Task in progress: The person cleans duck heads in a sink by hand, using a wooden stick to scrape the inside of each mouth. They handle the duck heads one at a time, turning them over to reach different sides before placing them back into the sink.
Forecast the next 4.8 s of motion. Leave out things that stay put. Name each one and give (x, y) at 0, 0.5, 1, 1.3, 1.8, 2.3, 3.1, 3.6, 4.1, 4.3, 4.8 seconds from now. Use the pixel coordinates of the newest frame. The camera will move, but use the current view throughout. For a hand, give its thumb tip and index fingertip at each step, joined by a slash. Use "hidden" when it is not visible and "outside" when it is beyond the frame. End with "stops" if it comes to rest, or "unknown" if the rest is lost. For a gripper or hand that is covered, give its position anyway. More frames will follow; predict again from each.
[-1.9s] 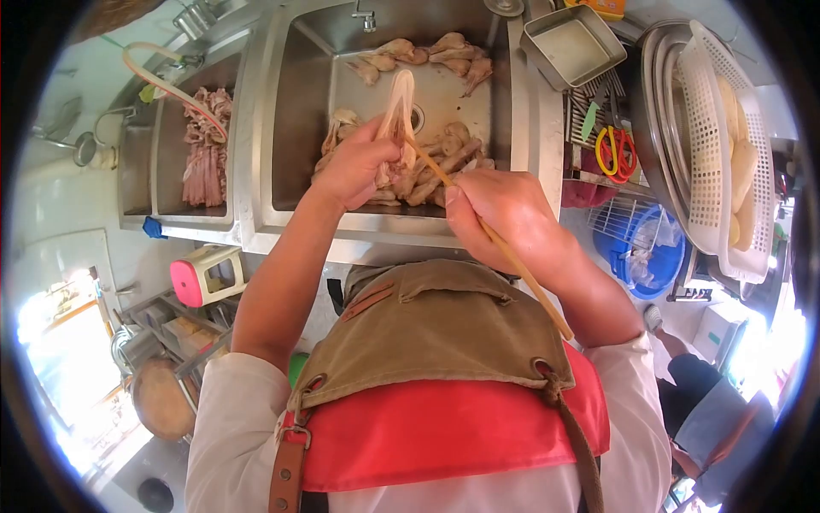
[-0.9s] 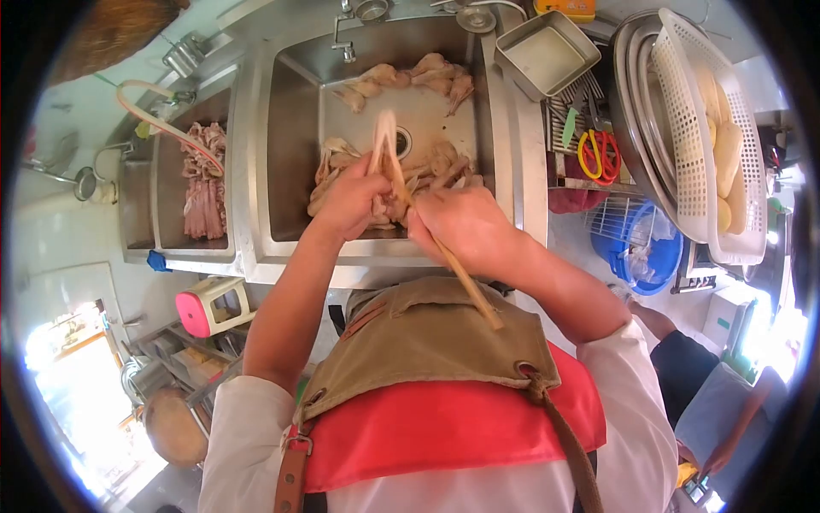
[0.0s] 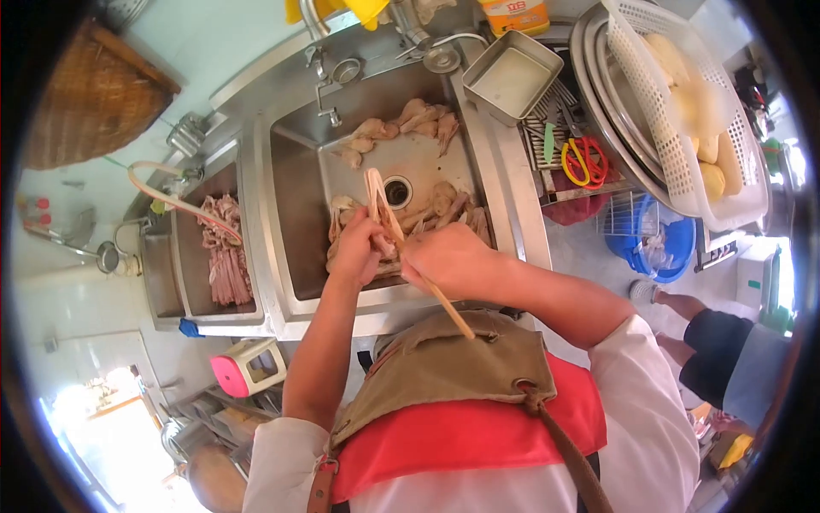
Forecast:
wooden stick: (429, 282) (438, 272) (445, 263) (456, 255) (456, 262) (471, 271) (443, 242) hidden hidden hidden (347, 344)
raw duck head: (381, 218) (404, 202) (427, 212) (446, 208) (456, 217) hidden hidden hidden hidden hidden hidden
raw duck head: (350, 155) (350, 155) (350, 155) (350, 155) (350, 155) (350, 155) (365, 156) hidden hidden hidden (326, 232)
left hand: (380, 222)/(382, 208) (411, 221)/(407, 213) (438, 227)/(440, 218) (471, 221)/(473, 210) (468, 218)/(470, 207) (448, 267)/(448, 253) (375, 160)/(375, 165) unknown
right hand: (412, 269)/(422, 263) (422, 204)/(423, 219) (442, 266)/(454, 264) (449, 262)/(459, 258) (455, 259)/(467, 259) (455, 262)/(465, 272) (431, 240)/(435, 253) unknown

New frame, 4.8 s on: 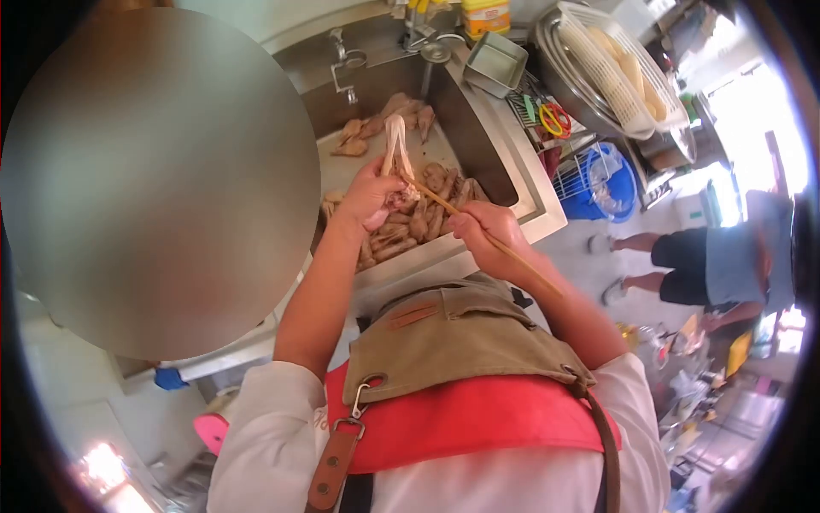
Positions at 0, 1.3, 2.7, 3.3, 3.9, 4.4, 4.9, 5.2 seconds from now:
wooden stick: (479, 233) (437, 140) (413, 204) (427, 151) (421, 219) (447, 201) (470, 186) (458, 174)
raw duck head: (397, 164) (341, 146) (332, 152) (353, 147) (365, 139) (374, 189) hidden hidden
left hand: (402, 183)/(407, 157) (374, 191)/(380, 184) (372, 196)/(372, 183) (377, 205)/(380, 195) (385, 204)/(386, 190) (377, 227)/(373, 223) (361, 142)/(360, 145) (367, 156)/(368, 157)
right hand: (462, 219)/(456, 224) (414, 145)/(409, 156) (389, 198)/(399, 199) (397, 173)/(403, 182) (398, 198)/(407, 197) (433, 187)/(441, 197) (456, 180)/(462, 191) (444, 169)/(452, 177)

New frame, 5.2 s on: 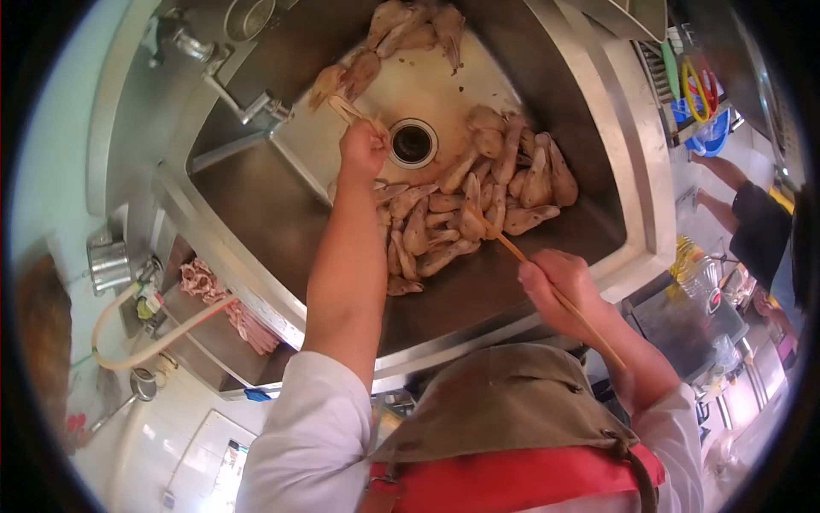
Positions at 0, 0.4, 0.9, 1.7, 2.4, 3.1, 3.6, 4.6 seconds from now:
wooden stick: (547, 285) (488, 380) (489, 449) (451, 407) (477, 415) (464, 425) (495, 349) hidden
raw duck head: (360, 124) (396, 260) (387, 340) (374, 315) (410, 320) (379, 299) (399, 307) (447, 260)
left hand: (370, 125)/(372, 126) (412, 281)/(405, 247) (396, 364)/(397, 333) (381, 333)/(383, 314) (419, 349)/(420, 318) (389, 321)/(387, 296) (401, 327)/(411, 323) (444, 287)/(435, 255)
right hand: (522, 272)/(534, 283) (457, 373)/(476, 369) (450, 435)/(464, 436) (421, 401)/(433, 398) (428, 396)/(447, 399) (422, 412)/(440, 412) (426, 346)/(433, 339) (452, 321)/(465, 313)

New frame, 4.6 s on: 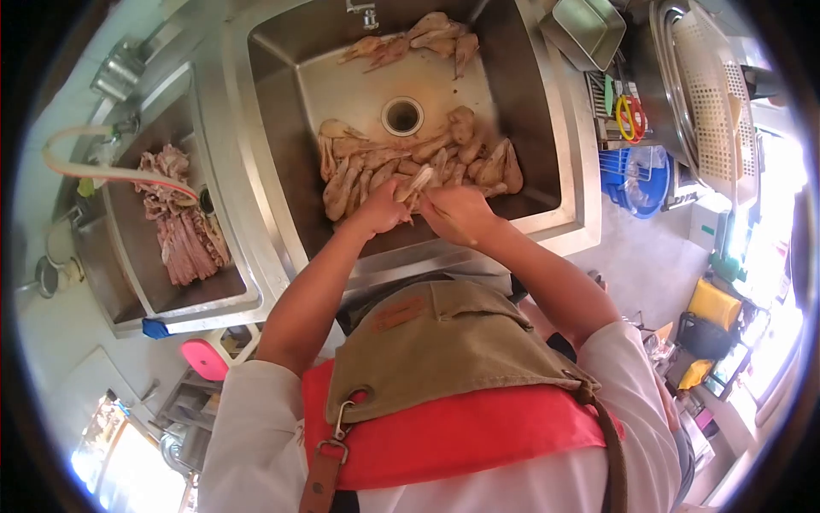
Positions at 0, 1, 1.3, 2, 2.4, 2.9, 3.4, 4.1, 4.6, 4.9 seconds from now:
wooden stick: hidden (510, 171) (495, 182) (465, 332) (479, 262) (568, 168) (526, 251) (508, 235) (520, 267) (501, 273)
raw duck head: (389, 53) (407, 62) (402, 117) (391, 243) (376, 282) (488, 241) (485, 207) (465, 215) (431, 199) (436, 199)
left hand: (408, 208)/(405, 184) (391, 56)/(400, 56) (397, 128)/(403, 125) (399, 228)/(417, 195) (393, 229)/(407, 217) (459, 237)/(455, 203) (454, 212)/(451, 177) (440, 221)/(436, 190) (416, 204)/(411, 175) (411, 194)/(413, 176)
right hand: (424, 206)/(433, 209) (496, 156)/(501, 172) (475, 163)/(483, 178) (438, 306)/(454, 308) (425, 251)/(428, 260) (517, 179)/(513, 208) (504, 230)/(514, 230) (472, 223)/(483, 221) (495, 252)/(510, 254) (482, 258)/(491, 253)

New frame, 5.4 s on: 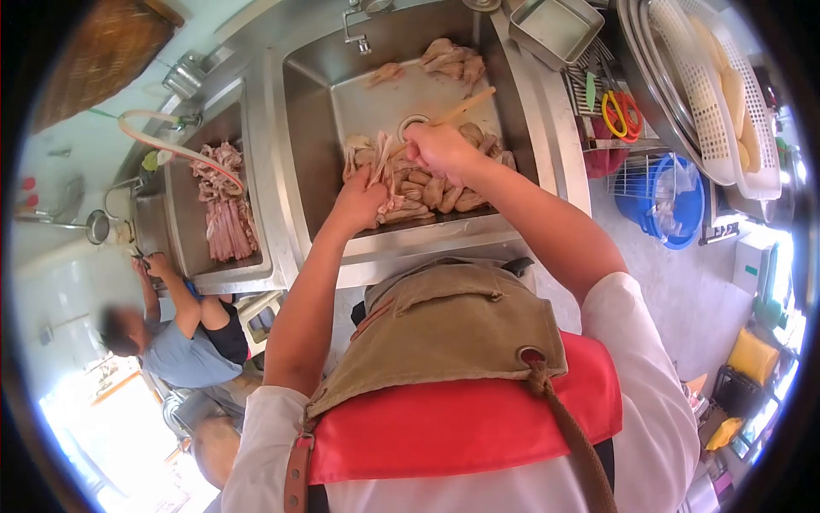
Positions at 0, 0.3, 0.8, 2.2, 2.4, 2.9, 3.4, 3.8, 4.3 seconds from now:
wooden stick: (439, 122) (418, 219) (422, 226) (461, 185) (456, 179) (450, 157) (441, 151) (456, 183) (437, 196)
raw duck head: (386, 73) (386, 73) (386, 73) (385, 98) (385, 112) (381, 144) (353, 127) (365, 128) (377, 142)
left hand: (383, 186)/(389, 177) (384, 183)/(386, 173) (384, 198)/(386, 184) (393, 90)/(392, 86) (379, 102)/(383, 101) (385, 158)/(394, 142) (346, 135)/(359, 112) (373, 153)/(376, 126) (382, 153)/(394, 150)
right hand: (409, 136)/(413, 158) (394, 207)/(411, 208) (396, 212)/(407, 210) (451, 177)/(453, 198) (434, 165)/(440, 188) (405, 136)/(414, 157) (407, 134)/(413, 159) (417, 166)/(434, 177) (406, 174)/(415, 171)

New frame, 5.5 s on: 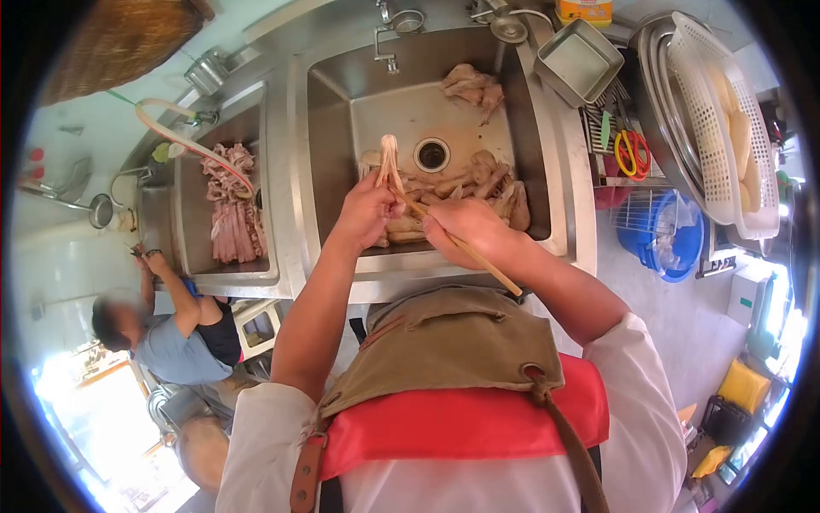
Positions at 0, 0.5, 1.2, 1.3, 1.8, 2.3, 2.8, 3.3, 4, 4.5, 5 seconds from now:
wooden stick: (459, 242) (455, 224) (455, 240) (454, 243) (422, 251) (425, 240) (421, 265) (427, 254) (434, 241) (495, 219) (507, 200)
raw duck head: (389, 176) (406, 178) (389, 178) (390, 179) (381, 174) (366, 171) (383, 171) (398, 174) (410, 199) hidden hidden
left hand: (394, 193)/(400, 177) (407, 196)/(412, 187) (396, 196)/(398, 181) (396, 194)/(398, 181) (381, 179)/(387, 174) (368, 184)/(374, 165) (384, 182)/(390, 166) (396, 180)/(399, 170) (404, 208)/(405, 198) (370, 184)/(362, 182) (442, 92)/(446, 81)
right hand: (430, 224)/(446, 227) (432, 209)/(442, 212) (427, 226)/(439, 225) (425, 228)/(437, 227) (403, 228)/(416, 217) (401, 224)/(412, 225) (403, 236)/(415, 231) (425, 157)/(419, 173) (418, 221)/(428, 220) (453, 210)/(457, 224) (491, 185)/(490, 206)

